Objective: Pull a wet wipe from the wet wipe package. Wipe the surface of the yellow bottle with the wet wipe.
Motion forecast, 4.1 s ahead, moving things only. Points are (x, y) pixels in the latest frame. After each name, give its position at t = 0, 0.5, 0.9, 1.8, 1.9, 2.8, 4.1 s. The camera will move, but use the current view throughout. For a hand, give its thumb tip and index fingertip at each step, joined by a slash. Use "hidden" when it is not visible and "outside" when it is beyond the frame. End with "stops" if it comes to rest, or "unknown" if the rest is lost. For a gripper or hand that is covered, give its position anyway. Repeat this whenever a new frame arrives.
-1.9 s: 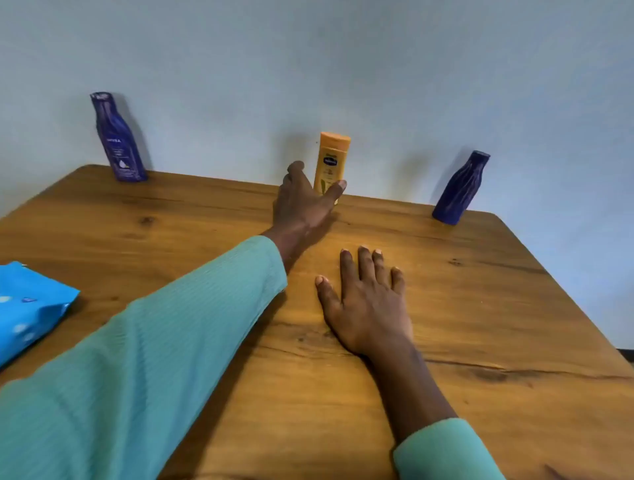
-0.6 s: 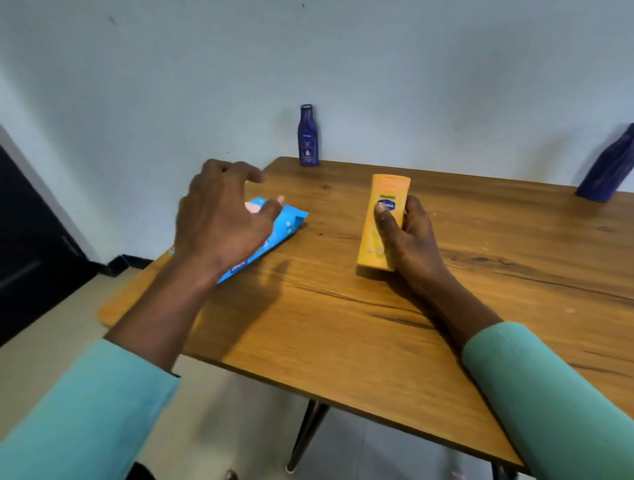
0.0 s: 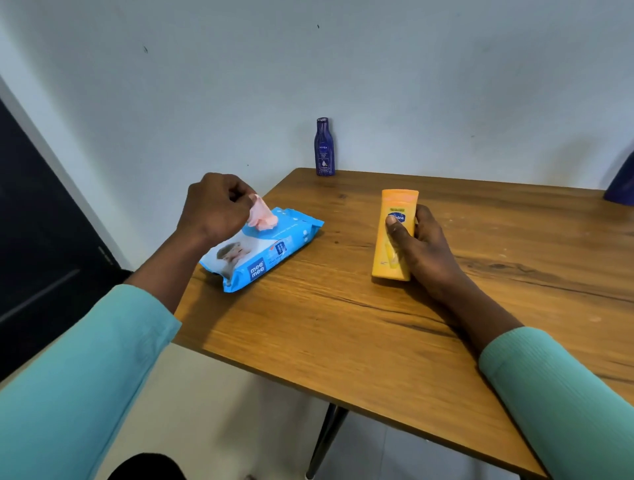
yellow Vaseline lotion bottle: (395, 235) (402, 228) (434, 221) (451, 230) (447, 228) (453, 207) (444, 211)
pale pink wet wipe: (261, 214) (345, 165) (448, 189) (421, 201) (423, 198) (462, 197) (448, 200)
left hand: (249, 196)/(251, 197) (300, 143)/(308, 143) (435, 183)/(440, 180) (437, 199)/(439, 197) (440, 190)/(437, 196) (454, 203)/(454, 195) (446, 203)/(443, 201)
right hand: (391, 217)/(394, 208) (404, 208)/(409, 198) (442, 195)/(445, 183) (447, 197)/(441, 190) (446, 198)/(439, 191) (474, 187)/(450, 188) (463, 186)/(444, 188)

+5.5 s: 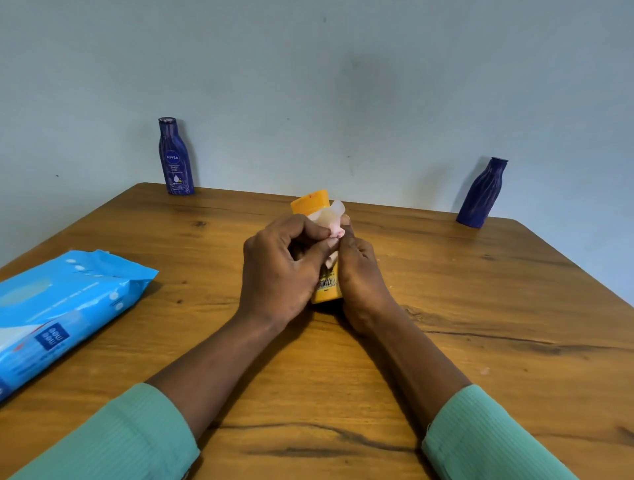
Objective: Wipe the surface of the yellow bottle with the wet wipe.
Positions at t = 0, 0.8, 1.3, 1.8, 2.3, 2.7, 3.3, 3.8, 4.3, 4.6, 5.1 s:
yellow Vaseline lotion bottle: (319, 247) (314, 255) (317, 256) (329, 251) (332, 250) (355, 243) (368, 237) (363, 243) (350, 241) (357, 239) (364, 243)
pale pink wet wipe: (330, 226) (291, 220) (298, 213) (309, 246) (311, 239) (327, 257) (352, 307) (323, 259) (341, 273) (348, 283) (338, 275)
left hand: (333, 238)/(325, 236) (294, 217)/(285, 220) (303, 217)/(299, 213) (318, 245)/(317, 258) (323, 249)/(321, 255) (335, 258)/(331, 268) (357, 294)/(358, 292) (329, 249)/(317, 247) (346, 248)/(331, 260) (361, 264)/(347, 273) (332, 249)/(333, 240)
right hand: (342, 218)/(306, 244) (329, 221)/(302, 232) (330, 222)/(308, 221) (343, 216)/(323, 226) (353, 218)/(329, 227) (374, 216)/(348, 228) (393, 220)/(367, 229) (377, 224)/(366, 241) (358, 229)/(341, 243) (367, 229)/(346, 244) (375, 233)/(350, 243)

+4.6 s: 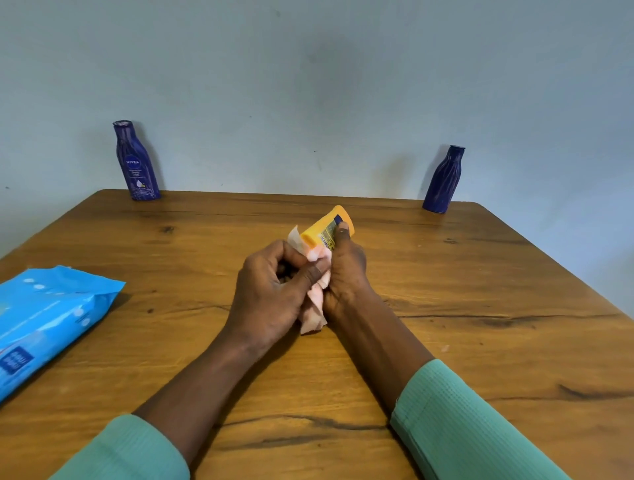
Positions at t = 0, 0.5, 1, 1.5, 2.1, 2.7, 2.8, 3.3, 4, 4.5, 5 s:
yellow Vaseline lotion bottle: (326, 234) (334, 237) (322, 234) (320, 236) (335, 224) (328, 222) (322, 229) (325, 256) (319, 267) (305, 273) (302, 277)
pale pink wet wipe: (315, 279) (304, 273) (303, 288) (307, 284) (293, 284) (294, 290) (290, 293) (298, 287) (297, 301) (287, 277) (288, 279)
left hand: (326, 260)/(314, 270) (298, 247)/(298, 240) (312, 252)/(303, 234) (305, 242)/(312, 246) (303, 251)/(301, 247) (310, 244)/(301, 252) (311, 245)/(303, 263) (343, 277)/(294, 244) (342, 291)/(298, 231) (295, 219)/(276, 233) (290, 214)/(285, 246)
right hand: (334, 223)/(316, 239) (343, 227)/(320, 238) (334, 225)/(311, 239) (335, 225)/(313, 242) (349, 211)/(341, 224) (328, 209)/(329, 214) (324, 208)/(321, 212) (353, 203)/(297, 233) (339, 212)/(295, 222) (311, 211)/(264, 221) (303, 212)/(259, 224)

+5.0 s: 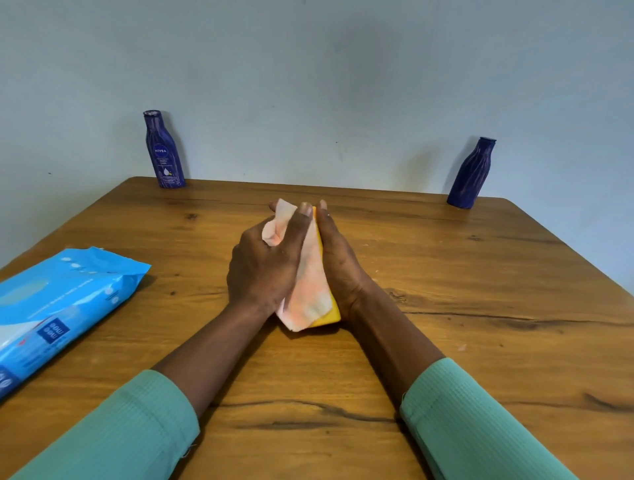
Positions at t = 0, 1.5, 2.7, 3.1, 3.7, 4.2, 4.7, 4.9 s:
yellow Vaseline lotion bottle: (318, 267) (330, 247) (337, 260) (333, 260) (338, 251) (324, 270) (322, 273) (319, 275)
pale pink wet wipe: (304, 269) (312, 274) (329, 302) (326, 296) (325, 289) (315, 278) (318, 238) (319, 236)
left hand: (308, 204)/(303, 237) (339, 237)/(299, 219) (311, 292)/(327, 279) (329, 293)/(328, 285) (338, 282)/(332, 274) (329, 268)/(325, 257) (330, 211)/(320, 215) (340, 218)/(333, 218)
right hand: (322, 203)/(278, 213) (337, 197)/(300, 218) (382, 205)/(341, 222) (380, 205)/(338, 221) (376, 198)/(340, 214) (367, 199)/(307, 213) (361, 204)/(302, 220) (358, 205)/(303, 219)

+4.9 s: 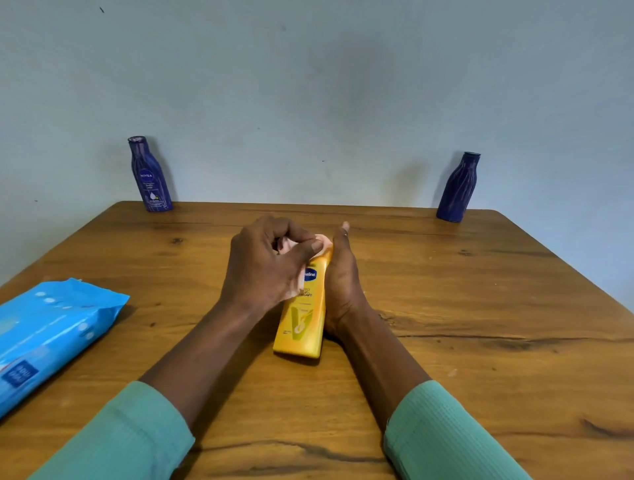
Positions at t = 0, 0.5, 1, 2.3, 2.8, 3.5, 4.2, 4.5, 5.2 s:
yellow Vaseline lotion bottle: (305, 299) (305, 302) (308, 309) (277, 267) (283, 261) (297, 253) (304, 245) (305, 269) (336, 260)
pale pink wet wipe: (302, 260) (276, 269) (280, 271) (241, 244) (260, 249) (283, 274) (291, 260) (276, 252) (301, 303)
left hand: (322, 242)/(316, 241) (297, 248)/(299, 246) (306, 248)/(307, 250) (259, 215)/(267, 212) (286, 220)/(277, 226) (299, 245)/(289, 256) (305, 241)/(296, 245) (277, 226)/(270, 218) (311, 285)/(305, 291)
right hand: (342, 226)/(288, 242) (324, 229)/(281, 251) (314, 228)/(282, 255) (249, 248)/(256, 221) (256, 257)/(263, 230) (274, 248)/(283, 235) (276, 253)/(291, 224) (304, 219)/(285, 235) (342, 225)/(329, 235)

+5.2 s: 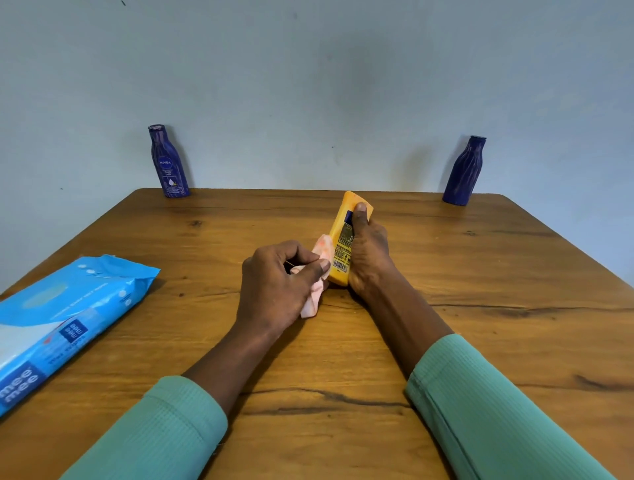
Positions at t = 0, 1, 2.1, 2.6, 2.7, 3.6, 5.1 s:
yellow Vaseline lotion bottle: (347, 239) (369, 237) (349, 236) (320, 252) (330, 249) (317, 263) (310, 250)
pale pink wet wipe: (316, 275) (356, 238) (334, 274) (319, 227) (327, 248) (304, 246) (289, 192)
left hand: (325, 258)/(320, 264) (360, 250)/(356, 243) (340, 276)/(349, 245) (321, 216)/(318, 207) (330, 240)/(329, 231) (312, 235)/(310, 221) (270, 181)/(279, 193)
right hand: (352, 205)/(340, 215) (384, 225)/(369, 229) (384, 192)/(334, 223) (336, 203)/(307, 222) (338, 198)/(315, 224) (320, 205)/(317, 213) (327, 194)/(291, 222)

